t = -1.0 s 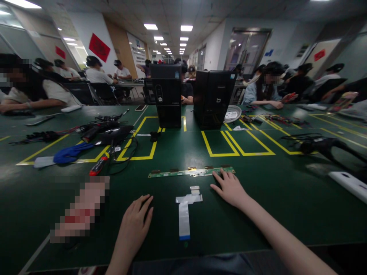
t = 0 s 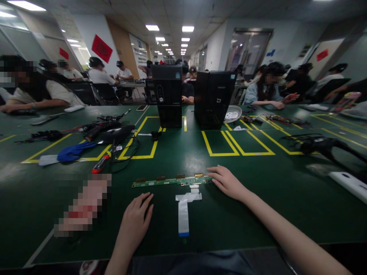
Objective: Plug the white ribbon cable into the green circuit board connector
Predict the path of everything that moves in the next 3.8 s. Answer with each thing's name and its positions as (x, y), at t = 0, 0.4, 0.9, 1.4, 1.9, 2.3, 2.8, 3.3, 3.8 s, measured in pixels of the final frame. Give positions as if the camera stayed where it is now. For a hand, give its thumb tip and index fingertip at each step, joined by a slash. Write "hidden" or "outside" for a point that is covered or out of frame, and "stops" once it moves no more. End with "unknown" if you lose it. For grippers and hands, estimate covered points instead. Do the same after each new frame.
white ribbon cable: (184, 209) (184, 209) (187, 200) (181, 199) (181, 199) (181, 199) (181, 199) (180, 198) (198, 196)
left hand: (152, 205)/(153, 194) (152, 205)/(153, 195) (190, 207)/(192, 195) (202, 207)/(201, 194) (203, 207)/(202, 193) (203, 206)/(201, 193) (201, 205)/(202, 193) (200, 203)/(202, 193) (196, 200)/(200, 188)
right hand: (212, 181)/(205, 176) (211, 189)/(204, 182) (207, 194)/(201, 182) (206, 194)/(200, 183) stops

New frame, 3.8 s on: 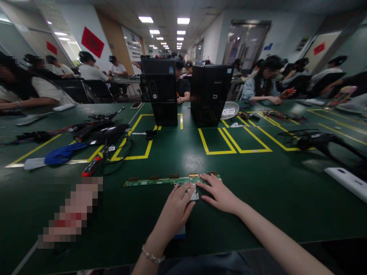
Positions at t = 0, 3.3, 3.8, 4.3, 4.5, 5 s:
long green circuit board: (173, 181) (297, 166) (303, 172) stops
white ribbon cable: (194, 196) (287, 173) (292, 184) (290, 195) (259, 196) (181, 209)
left hand: (191, 202)/(196, 188) (150, 210)/(151, 197) stops
right hand: (202, 197)/(196, 184) (304, 186)/(306, 181) (306, 185)/(312, 185) (291, 191)/(285, 187) (262, 196)/(256, 190) (189, 218)/(180, 204)

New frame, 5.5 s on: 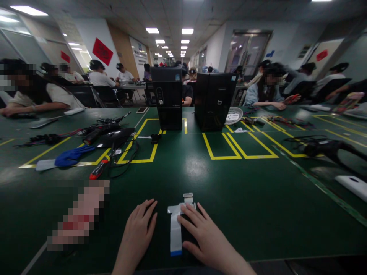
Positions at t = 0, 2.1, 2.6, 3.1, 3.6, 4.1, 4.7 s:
long green circuit board: (314, 182) hidden (257, 181) (247, 179) (186, 184) (172, 189) (174, 189)
left hand: (155, 214)/(157, 201) (155, 214)/(157, 201) (155, 214)/(157, 201) (155, 213)/(157, 201) (155, 214)/(157, 201) (155, 213)/(157, 201) (162, 215)/(165, 203)

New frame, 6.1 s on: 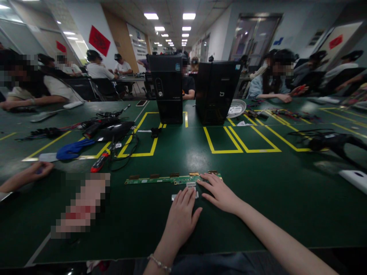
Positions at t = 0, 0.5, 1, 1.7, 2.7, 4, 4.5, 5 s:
long green circuit board: (174, 180) (174, 179) (174, 179) (174, 179) (174, 180) (213, 177) (266, 178) (310, 177)
white ribbon cable: (176, 198) (176, 197) (176, 198) (180, 226) (180, 209) (208, 201) (251, 185) (288, 175)
left hand: (200, 207)/(197, 192) (200, 207)/(198, 192) (199, 208)/(197, 192) (195, 209)/(198, 192) (166, 196)/(167, 184) (152, 203)/(152, 192) stops
right hand: (203, 195)/(196, 182) (203, 195)/(196, 182) (203, 197)/(196, 182) (203, 198)/(196, 182) (203, 196)/(197, 182) (229, 209)/(221, 192) (269, 201)/(267, 189) (302, 188)/(308, 185)

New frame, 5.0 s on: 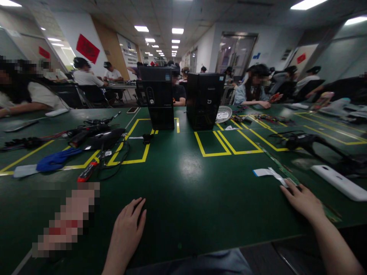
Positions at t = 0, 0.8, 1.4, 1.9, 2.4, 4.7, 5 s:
long green circuit board: (288, 173) (292, 169) (295, 172) (295, 172) (295, 172) (261, 169) (258, 173)
white ribbon cable: (271, 173) (277, 169) (279, 177) (278, 178) (281, 186) (172, 216) (172, 216)
right hand: (283, 184)/(288, 181) (288, 179)/(293, 177) (289, 180)/(296, 183) (288, 182)/(290, 180) (287, 182)/(286, 182) (283, 198)/(286, 190) (286, 200)/(293, 193)

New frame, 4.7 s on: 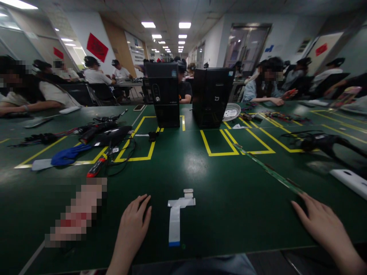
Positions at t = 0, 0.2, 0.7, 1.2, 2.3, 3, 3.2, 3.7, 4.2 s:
long green circuit board: (271, 171) (268, 176) hidden hidden (197, 169) (176, 173) (175, 172) (173, 178) (170, 185)
white ribbon cable: (176, 215) (176, 215) (176, 215) (176, 215) (176, 215) (176, 215) (176, 215) (175, 203) (173, 203)
left hand: (149, 207)/(150, 196) (150, 207)/(150, 196) (150, 207)/(150, 196) (150, 207)/(150, 196) (150, 207)/(150, 196) (150, 207)/(150, 196) (154, 208)/(153, 196) (190, 214)/(192, 201) (195, 215)/(193, 198)
right hand: (295, 203)/(299, 195) (299, 206)/(307, 198) unknown

